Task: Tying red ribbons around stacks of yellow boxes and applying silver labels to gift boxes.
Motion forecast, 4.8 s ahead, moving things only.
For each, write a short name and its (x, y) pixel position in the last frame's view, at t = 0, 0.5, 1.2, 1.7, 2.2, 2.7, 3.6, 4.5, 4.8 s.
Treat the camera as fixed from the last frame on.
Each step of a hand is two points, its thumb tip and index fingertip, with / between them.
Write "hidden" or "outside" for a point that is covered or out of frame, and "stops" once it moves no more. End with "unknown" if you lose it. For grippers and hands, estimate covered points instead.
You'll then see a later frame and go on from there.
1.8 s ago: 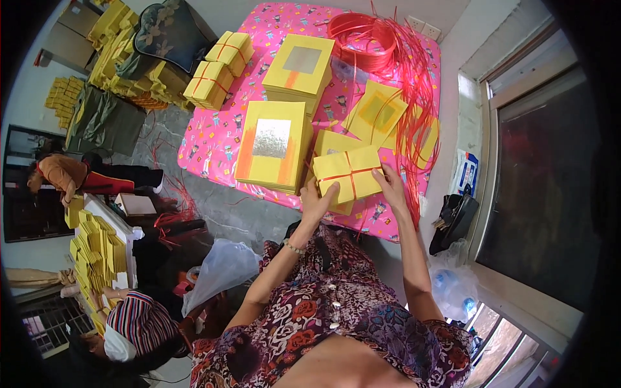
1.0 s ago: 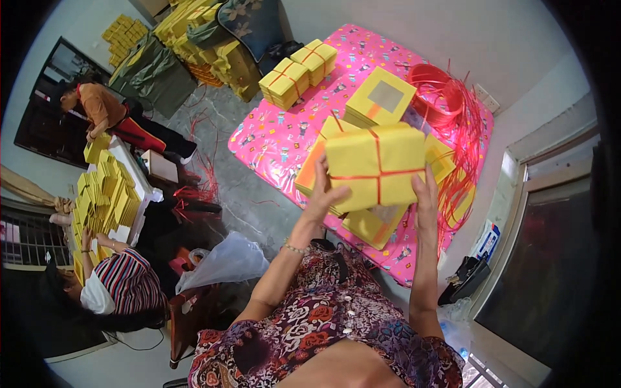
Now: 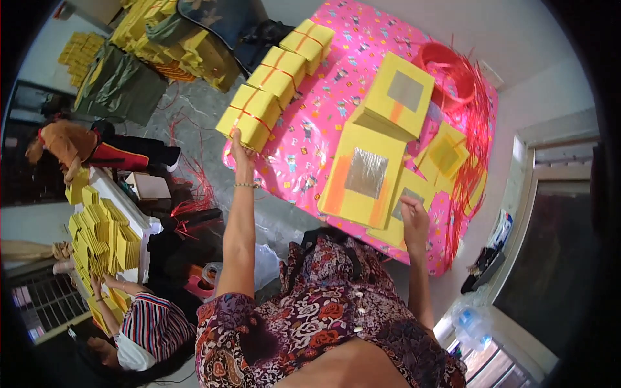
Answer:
yellow paper bundle tied with red ribbon: (248, 117) (249, 119) (266, 116) stops
batch of yellow sheets with silver foil: (366, 174) (366, 174) (366, 174) (366, 174) (366, 174) (389, 180) stops
left hand: (235, 129)/(242, 135) (234, 135)/(236, 139) (340, 212)/(334, 179) (347, 213)/(347, 196) (352, 215)/(351, 195) (354, 215)/(355, 195) (360, 212)/(356, 194) stops
right hand: (404, 206)/(402, 199) (391, 214)/(391, 207) (375, 226)/(381, 207) (378, 221)/(381, 207) (381, 220)/(384, 208) (384, 219)/(389, 211) (389, 215)/(389, 204) (387, 218)/(389, 204) (389, 211)/(388, 203)

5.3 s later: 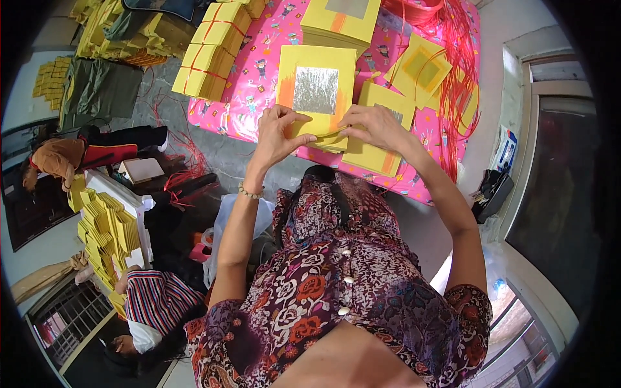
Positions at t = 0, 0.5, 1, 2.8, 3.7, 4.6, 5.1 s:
batch of yellow sheets with silver foil: (315, 91) (316, 91) (315, 89) (314, 87) (314, 79) (313, 87) (311, 93)
left hand: (314, 141)/(306, 120) (324, 147)/(310, 117) (324, 142)/(307, 114) (320, 139)/(305, 112) (299, 113)/(299, 104) (299, 128)/(311, 114) (299, 138)/(318, 119)
right hand: (346, 133)/(344, 127) (345, 132)/(345, 126) (340, 148)/(342, 125) (339, 130)/(342, 127) (338, 105)/(340, 97) (329, 142)/(354, 99) (364, 103)/(363, 74)

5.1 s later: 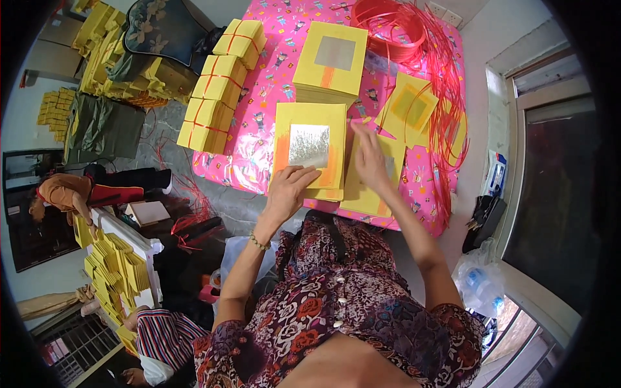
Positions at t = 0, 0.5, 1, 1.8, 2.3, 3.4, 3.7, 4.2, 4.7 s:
batch of yellow sheets with silver foil: (310, 145) (310, 145) (310, 146) (313, 130) (313, 122) (309, 125) stops
left hand: (301, 188)/(317, 171) (301, 188)/(316, 169) (302, 187)/(316, 169) (305, 148)/(302, 139) (320, 153)/(326, 120) (333, 161)/(324, 129) (332, 163)/(319, 133) (330, 166)/(320, 136) (332, 168)/(317, 138)
right hand: (358, 151)/(355, 124) (355, 109)/(343, 99) (355, 113)/(345, 100) (339, 123)/(335, 125) (338, 116)/(343, 107) (309, 112)/(308, 100) stops

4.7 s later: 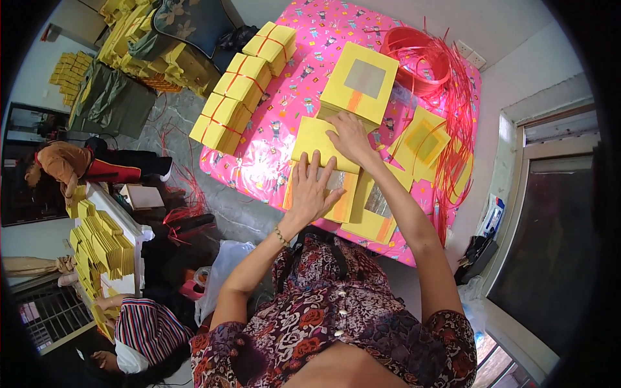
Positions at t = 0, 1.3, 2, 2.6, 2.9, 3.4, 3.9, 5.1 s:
batch of yellow sheets with silver foil: (325, 145) (328, 145) (325, 146) (331, 145) (333, 145) (331, 146) (332, 145) (292, 143)
left hand: (342, 189)/(333, 157) (326, 170)/(334, 161) (342, 190)/(337, 163) (339, 191)/(334, 162) (333, 192)/(330, 161) (318, 194)/(317, 162) (318, 198)/(317, 163) (273, 146)/(267, 140)
right hand: (328, 133)/(328, 120) (329, 133)/(330, 119) (331, 133)/(332, 120) (342, 185)/(338, 169) (346, 190)/(340, 171) (329, 195)/(324, 164) (329, 196)/(323, 166) (333, 178)/(329, 167)

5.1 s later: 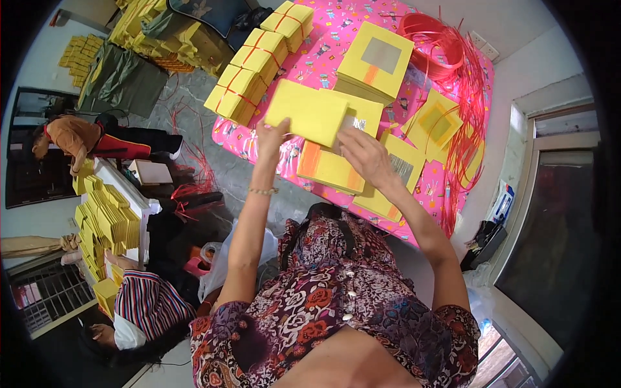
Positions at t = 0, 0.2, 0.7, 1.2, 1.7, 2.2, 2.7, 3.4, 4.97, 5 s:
batch of yellow sheets with silver foil: (307, 113) (268, 129) (280, 143) stops
batch of yellow sheets with silver foil: (344, 139) (344, 139) (344, 139) (338, 132) (341, 135) (344, 131) (348, 121) (348, 109) stops
left hand: (287, 117)/(281, 112) (253, 138)/(253, 134) (269, 147)/(265, 146) (265, 150)/(245, 145) (309, 179)/(302, 155) (308, 164)/(303, 158) (313, 145)/(305, 135) (355, 149)/(360, 123) (352, 157)/(353, 130) (352, 158)/(354, 130)
right hand: (346, 149)/(343, 138) (357, 164)/(353, 153) (343, 191)/(346, 173) (344, 187)/(347, 181) (347, 176)/(349, 175) (347, 172)/(352, 167) (355, 150)/(357, 145) (363, 101)/(366, 97) (346, 101)/(344, 94) (346, 101)/(344, 93)

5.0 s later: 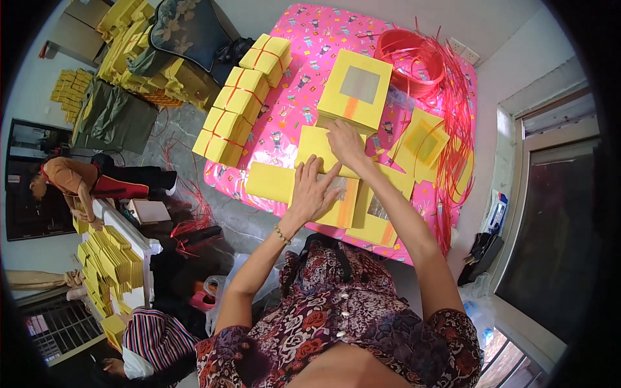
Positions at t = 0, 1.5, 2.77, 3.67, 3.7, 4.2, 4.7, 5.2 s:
batch of yellow sheets with silver foil: (328, 151) (328, 152) (329, 151) (331, 151) (330, 151) (330, 150) (329, 144) (290, 142)
left hand: (339, 191)/(338, 164) (346, 196)/(334, 167) (331, 197)/(318, 167) (322, 196)/(315, 167) (322, 196)/(315, 167) (319, 194)/(317, 168) (323, 173)/(318, 169) (283, 161)/(275, 151)
right hand: (329, 134)/(326, 126) (326, 136)/(323, 127) (344, 198)/(340, 170) (340, 199)/(331, 174) (340, 199)/(331, 174) (343, 193)/(334, 171) (349, 169)/(347, 157) (346, 188)/(344, 172)

